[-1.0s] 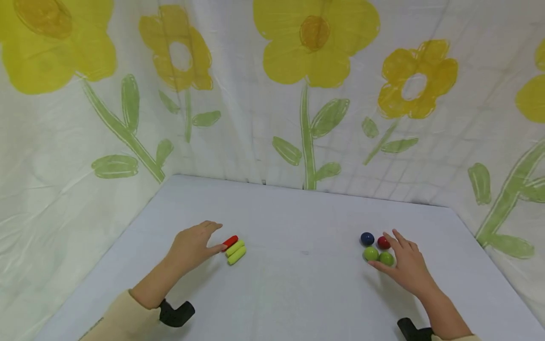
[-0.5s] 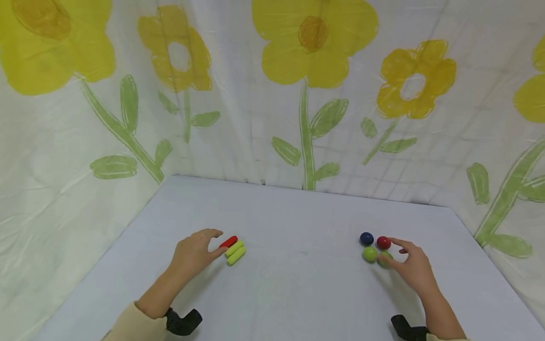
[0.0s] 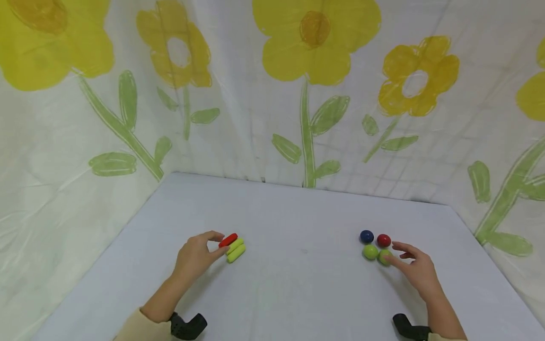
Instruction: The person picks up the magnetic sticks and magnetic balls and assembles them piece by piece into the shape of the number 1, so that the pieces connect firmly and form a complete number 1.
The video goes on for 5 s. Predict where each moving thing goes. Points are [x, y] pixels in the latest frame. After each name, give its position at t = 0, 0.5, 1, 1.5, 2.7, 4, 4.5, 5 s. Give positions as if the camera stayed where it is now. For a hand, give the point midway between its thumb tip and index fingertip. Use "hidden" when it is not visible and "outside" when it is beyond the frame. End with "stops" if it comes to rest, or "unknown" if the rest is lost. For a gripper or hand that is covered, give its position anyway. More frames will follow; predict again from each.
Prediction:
yellow-green magnetic stick: [237, 254] [237, 254] [237, 252] [237, 253] [238, 256] [261, 260] [277, 259] [288, 258]
left hand: [222, 245] [227, 254] [229, 259] [230, 258] [232, 261] [256, 266] [273, 263] [285, 264]

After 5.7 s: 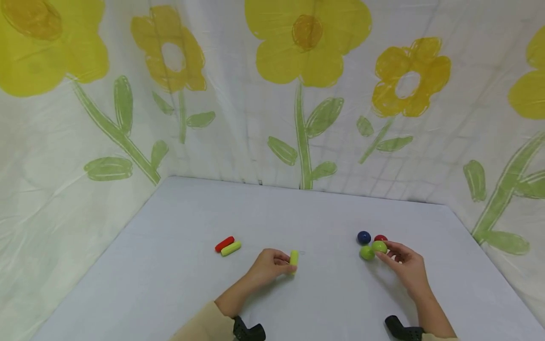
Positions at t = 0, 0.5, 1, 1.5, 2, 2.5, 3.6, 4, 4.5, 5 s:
yellow-green magnetic stick: [294, 261] [299, 261] [304, 263] stops
green magnetic ball: [379, 248] [367, 247] [351, 243] [335, 238] [320, 235] [309, 237] [306, 242] stops
left hand: [290, 268] [295, 268] [301, 268] stops
right hand: [378, 246] [365, 247] [349, 244] [332, 239] [317, 236] [307, 239] [303, 242] [306, 240] [318, 238] [333, 239]

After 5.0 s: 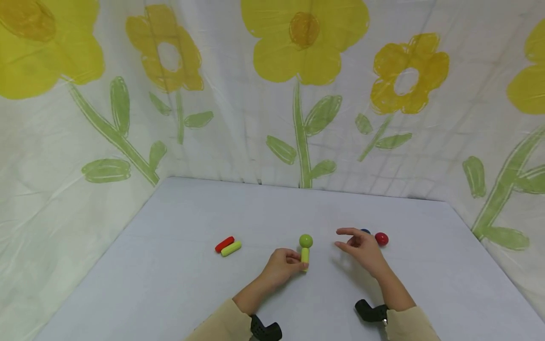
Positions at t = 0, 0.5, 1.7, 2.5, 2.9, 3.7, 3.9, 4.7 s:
green magnetic ball: [368, 251] [368, 251] [367, 251] [367, 251] [368, 250] [368, 249] [368, 249] [355, 249]
right hand: [333, 238] [354, 237] [368, 247] [366, 250] [366, 251] [366, 250] [366, 250] [352, 249]

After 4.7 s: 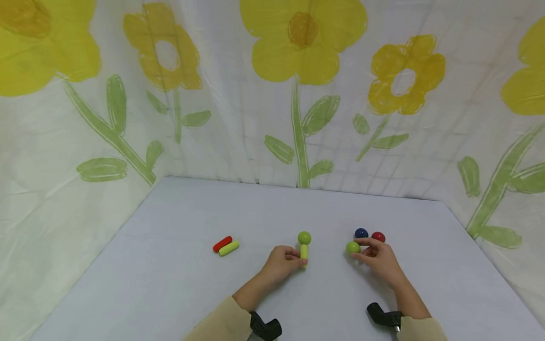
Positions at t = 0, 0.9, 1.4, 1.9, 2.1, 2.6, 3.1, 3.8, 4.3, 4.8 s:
green magnetic ball: [353, 248] [331, 254] [318, 261] [311, 267] [309, 268] [306, 271] stops
right hand: [350, 248] [328, 255] [316, 262] [308, 268] [307, 270] [304, 271] stops

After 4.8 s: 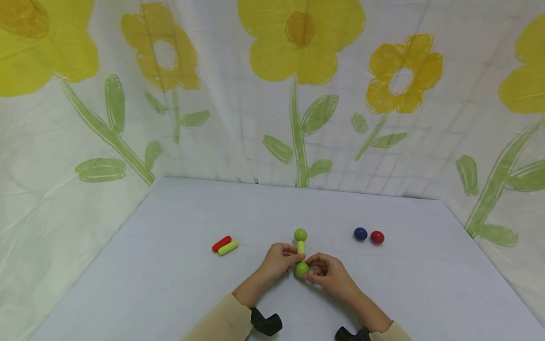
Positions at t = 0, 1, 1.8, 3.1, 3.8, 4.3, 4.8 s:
yellow-green magnetic stick: [228, 248] [228, 248] [228, 248] [228, 248] [232, 249] [235, 250] [238, 241]
left hand: [299, 256] [297, 255] [267, 230] [224, 246] [226, 252] [229, 254] [234, 244]

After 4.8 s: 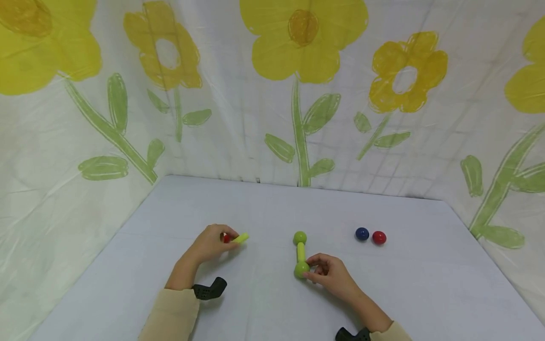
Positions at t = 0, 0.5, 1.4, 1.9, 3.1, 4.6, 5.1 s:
yellow-green magnetic stick: [239, 240] [257, 243] [289, 267] [302, 285] stops
left hand: [235, 243] [254, 246] [287, 270] [300, 288] stops

